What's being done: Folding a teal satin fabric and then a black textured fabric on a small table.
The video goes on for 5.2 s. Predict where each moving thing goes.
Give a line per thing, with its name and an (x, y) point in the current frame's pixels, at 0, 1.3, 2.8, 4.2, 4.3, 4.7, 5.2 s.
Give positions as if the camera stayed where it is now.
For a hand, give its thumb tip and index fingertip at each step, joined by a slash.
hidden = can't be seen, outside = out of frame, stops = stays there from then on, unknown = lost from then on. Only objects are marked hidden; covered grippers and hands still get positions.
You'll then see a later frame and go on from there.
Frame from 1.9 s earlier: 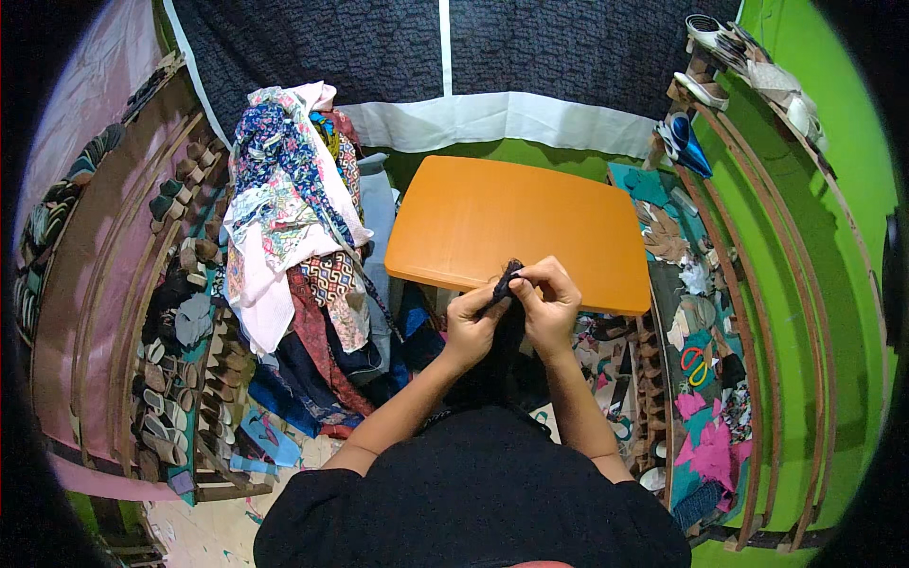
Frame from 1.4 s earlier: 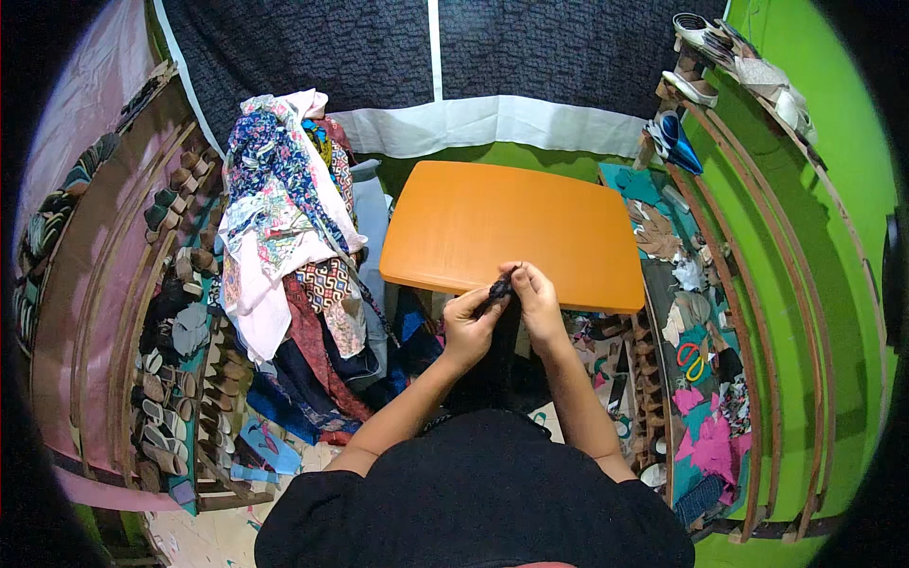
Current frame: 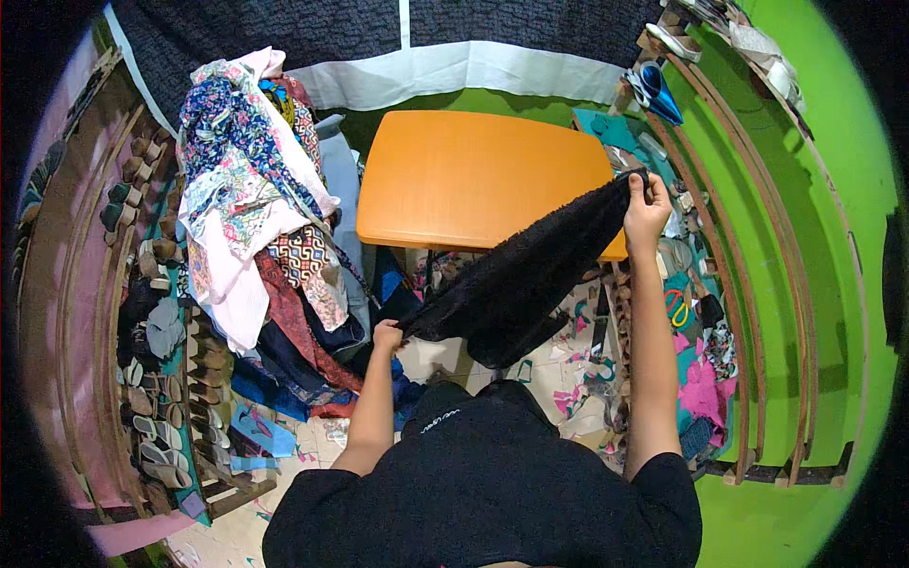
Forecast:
black textured fabric: (523, 281) (526, 365) (562, 339) (604, 252) (596, 258) (639, 158) (582, 121)
left hand: (398, 332)/(399, 323) (418, 333)/(424, 337) (90, 139)/(90, 104) (558, 312)/(543, 254) (564, 307)/(549, 261) (561, 305)/(561, 273) (532, 59)/(527, 58)
right hand: (633, 174)/(632, 181) (627, 352)/(629, 343) (786, 299)/(809, 277) (692, 197)/(662, 191) (696, 192)/(660, 185) (707, 226)/(686, 219) (659, 76)/(643, 81)

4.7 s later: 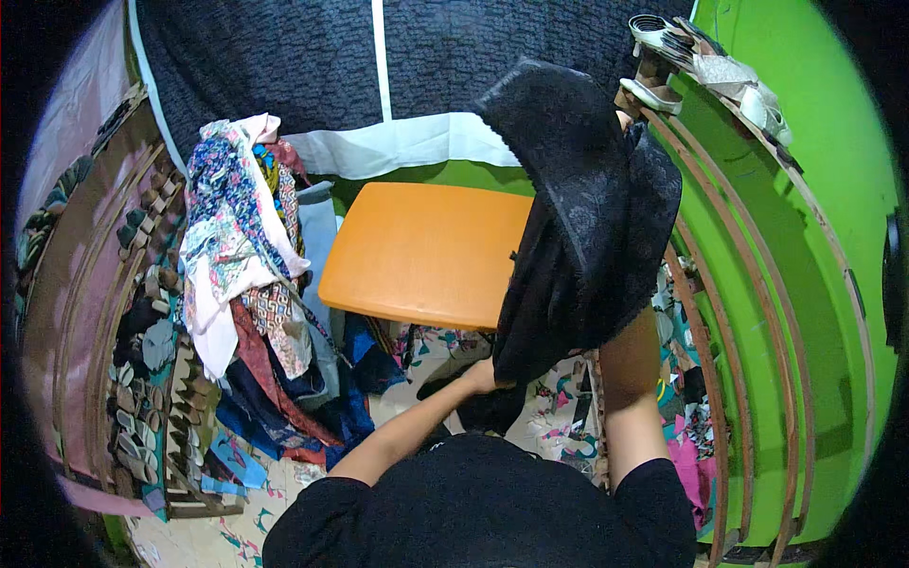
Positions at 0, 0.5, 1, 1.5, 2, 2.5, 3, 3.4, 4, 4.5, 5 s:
black textured fabric: (585, 227) (536, 192) (514, 81) (472, 214) (466, 215) (476, 241) (473, 227) (475, 267) (482, 211) (477, 204) (463, 151)
left hand: (515, 381)/(517, 349) (507, 130)/(506, 129) (470, 51)/(470, 52) (434, 237)/(431, 219) (464, 240)/(463, 214) (429, 255)/(414, 241) (389, 233)/(385, 228) (373, 335)/(380, 340) (342, 228)/(352, 226) (375, 193)/(389, 196) (355, 151)/(362, 156)
right hand: (623, 299)/(601, 293) (581, 131)/(568, 140) (539, 127)/(545, 123) (521, 231)/(511, 215) (500, 251)/(485, 237) (548, 297)/(536, 277) (585, 282)/(578, 276) (582, 327)/(576, 317) (612, 240)/(608, 230) (564, 219)/(558, 215) (588, 184)/(581, 176)

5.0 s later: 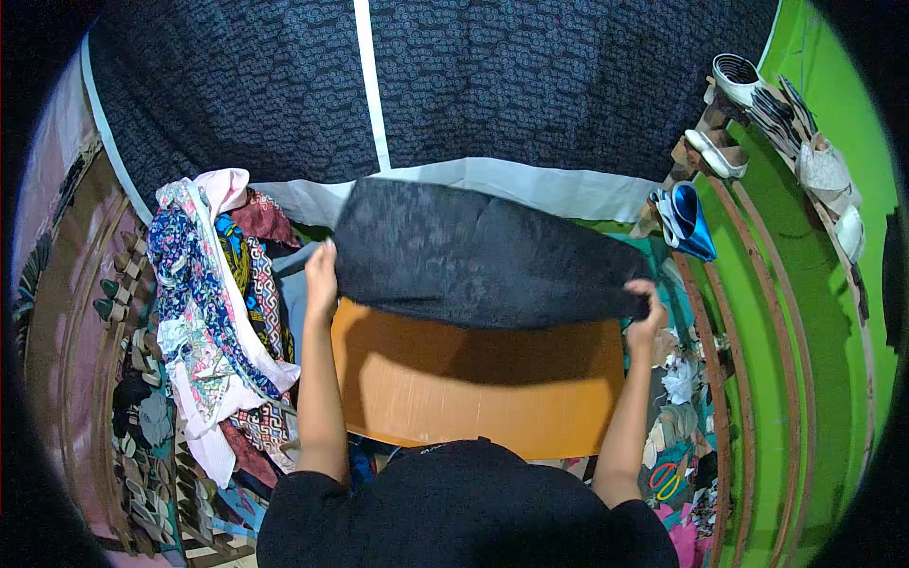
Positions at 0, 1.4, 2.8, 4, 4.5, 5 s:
black textured fabric: (476, 258) (495, 370) (490, 371) (445, 373) stops
left hand: (324, 249)/(335, 252) (382, 460)/(384, 463) (397, 475)/(397, 477) (403, 470)/(403, 469) (396, 466)/(401, 463) (394, 455)/(402, 453)
right hand: (638, 301)/(631, 291) (600, 423)/(610, 415) (619, 414)/(612, 426) (410, 465)/(402, 458) (411, 477)/(404, 470) (441, 461)/(438, 447)

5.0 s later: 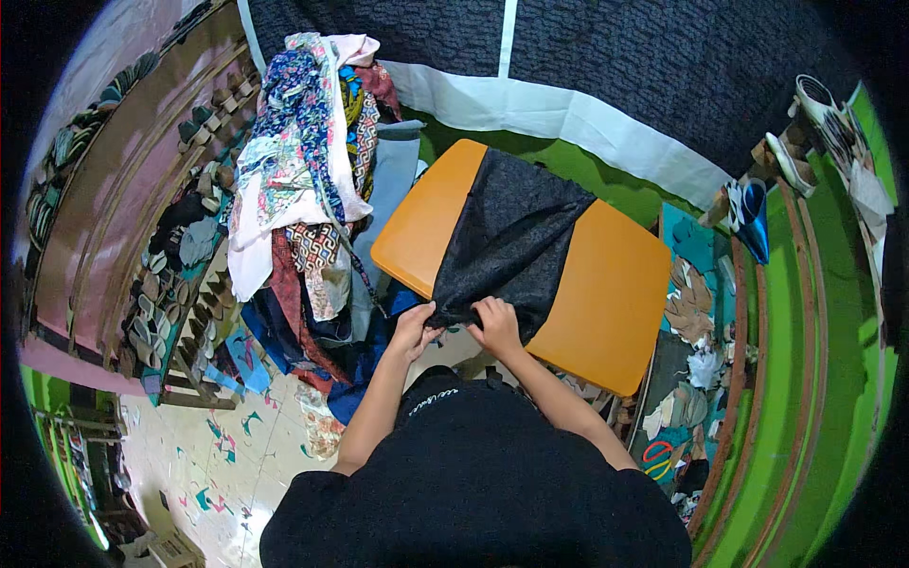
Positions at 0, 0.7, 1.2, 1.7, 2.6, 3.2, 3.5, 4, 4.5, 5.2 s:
black textured fabric: (507, 244) (523, 249) (551, 251) (588, 181) (571, 181) (560, 238) (562, 256) (549, 289) (515, 311) (426, 399)
left hand: (430, 304)/(438, 307) (458, 291)/(463, 292) (502, 284)/(504, 289) (583, 131)/(585, 135) (522, 170)/(528, 175) (490, 264)/(489, 270) (477, 298)/(474, 304) (453, 372)/(449, 377) (397, 398)/(391, 401) (302, 430)/(310, 420)
right hand: (471, 327)/(475, 310) (579, 326)/(581, 318) (607, 341)/(609, 329) (671, 185)/(666, 178) (640, 194)/(636, 181) (596, 327)/(600, 302) (592, 357)/(586, 335) (564, 401)/(564, 397) (504, 441)/(507, 434) (479, 528)/(486, 506)

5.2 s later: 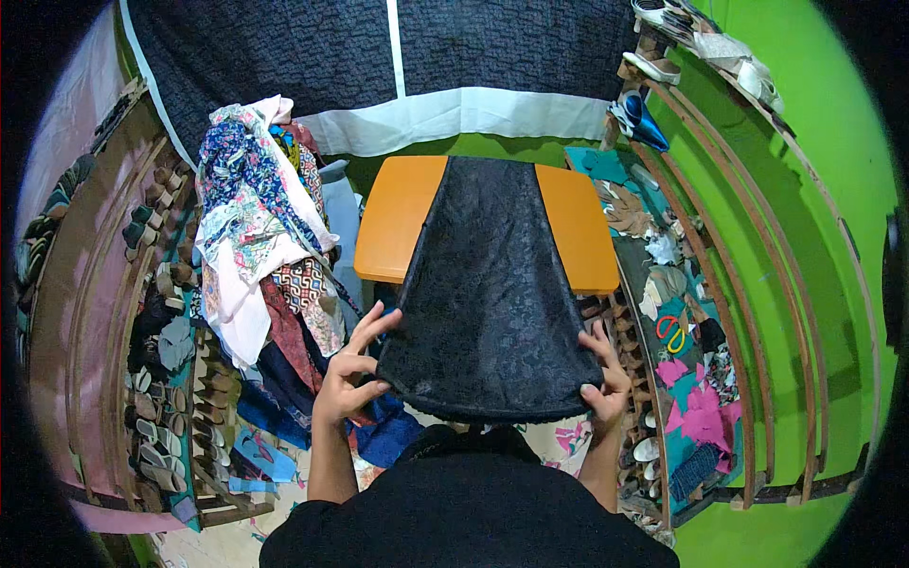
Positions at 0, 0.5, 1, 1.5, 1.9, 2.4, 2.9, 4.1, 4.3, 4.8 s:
black textured fabric: (487, 291) (485, 314) (494, 260) (492, 173) (484, 232) (487, 234) (479, 247) (478, 222) (485, 204) (480, 181)
left hand: (393, 386)/(394, 378) (356, 423)/(358, 416) (374, 326)/(378, 315) (437, 116)/(432, 103) (449, 221)/(440, 227) (443, 273)/(425, 269) (432, 338)/(428, 335) (444, 218)/(432, 208) (477, 215)/(477, 184) (460, 194)/(457, 194)
right hand: (584, 387)/(576, 372) (616, 436)/(606, 428) (644, 369)/(618, 352) (560, 139)/(560, 122) (525, 222)/(528, 228) (518, 270)/(532, 271) (516, 326)/(521, 319) (513, 232)/(523, 229) (498, 221)/(495, 215) (511, 177)/(502, 171)

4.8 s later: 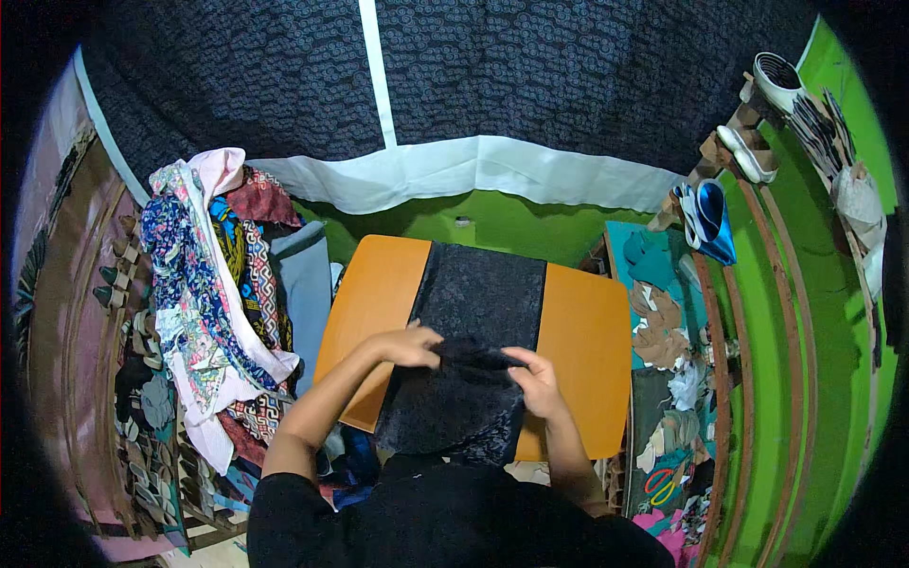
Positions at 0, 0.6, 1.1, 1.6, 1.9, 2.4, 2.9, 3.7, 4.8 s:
left hand: (439, 362)/(438, 349) (438, 276)/(418, 259) (428, 377)/(419, 361) (403, 451)/(390, 428) (412, 376)/(397, 372) (447, 342)/(426, 308) (421, 349)/(447, 340) (441, 290)/(431, 276) (426, 369)/(418, 354)
right hand: (511, 368)/(502, 350) (537, 281)/(553, 279) (521, 353)/(547, 350) (511, 433)/(525, 431) (519, 390)/(540, 380) (509, 329)/(516, 320) (521, 376)/(500, 318) (513, 288)/(519, 294) (511, 382)/(528, 379)

